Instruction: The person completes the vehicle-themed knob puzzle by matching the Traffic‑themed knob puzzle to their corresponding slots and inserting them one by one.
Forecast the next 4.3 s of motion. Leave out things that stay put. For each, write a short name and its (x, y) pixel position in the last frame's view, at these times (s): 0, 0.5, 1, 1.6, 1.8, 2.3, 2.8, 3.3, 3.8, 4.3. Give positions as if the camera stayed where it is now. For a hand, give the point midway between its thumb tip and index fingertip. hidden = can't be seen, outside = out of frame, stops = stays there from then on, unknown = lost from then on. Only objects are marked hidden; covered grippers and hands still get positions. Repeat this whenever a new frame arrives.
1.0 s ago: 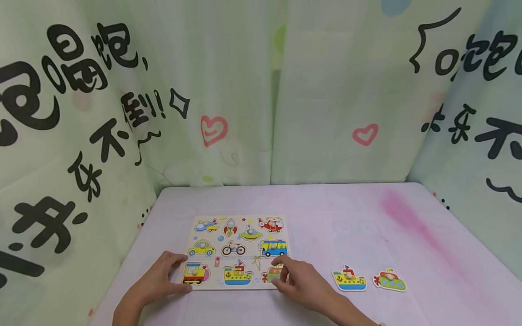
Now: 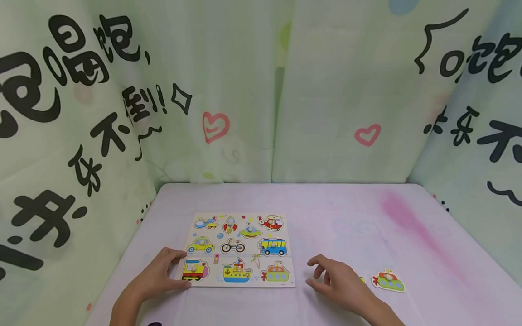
yellow and blue ship puzzle piece: (349, 280) (349, 280) (349, 280) (348, 279) (348, 279) (348, 280) (348, 281) (340, 279) (324, 277) (310, 273)
right hand: (313, 272) (333, 273) (344, 272) (349, 273) (349, 273) (350, 274) (349, 274) (342, 272) (327, 270) (313, 266)

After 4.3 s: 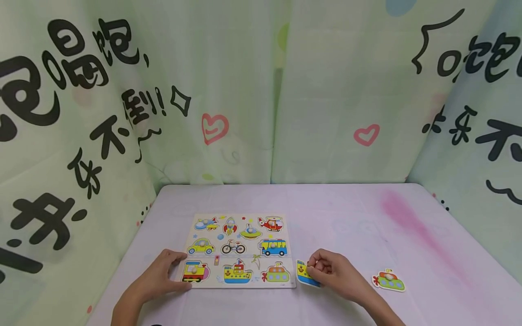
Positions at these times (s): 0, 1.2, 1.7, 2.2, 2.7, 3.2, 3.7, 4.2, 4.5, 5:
yellow and blue ship puzzle piece: (311, 273) (265, 272) (249, 276) (240, 273) stops
right hand: (313, 266) (271, 268) (256, 272) (248, 267) (243, 270) (242, 269) (241, 269) (242, 267) (246, 266) (260, 270)

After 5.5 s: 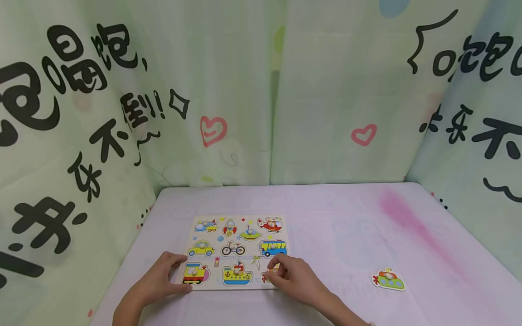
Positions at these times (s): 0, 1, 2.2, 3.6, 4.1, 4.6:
right hand: (273, 271) (299, 275) (323, 271) (374, 272) (384, 275) (386, 274)

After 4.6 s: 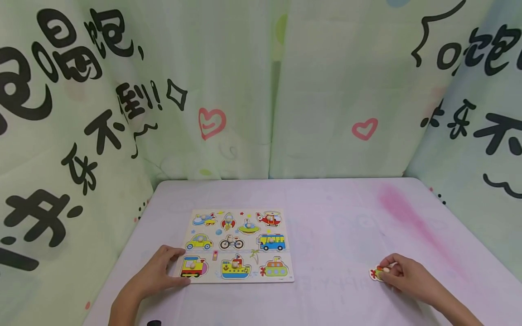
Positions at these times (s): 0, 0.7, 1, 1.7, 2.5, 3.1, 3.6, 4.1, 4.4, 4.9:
green submarine puzzle piece: (385, 274) (385, 274) (385, 273) (367, 265) (320, 262) (289, 267) (275, 271) stops
right hand: (384, 269) (386, 267) (384, 266) (366, 258) (321, 257) (291, 261) (278, 265) (276, 266) (277, 265) (276, 260)

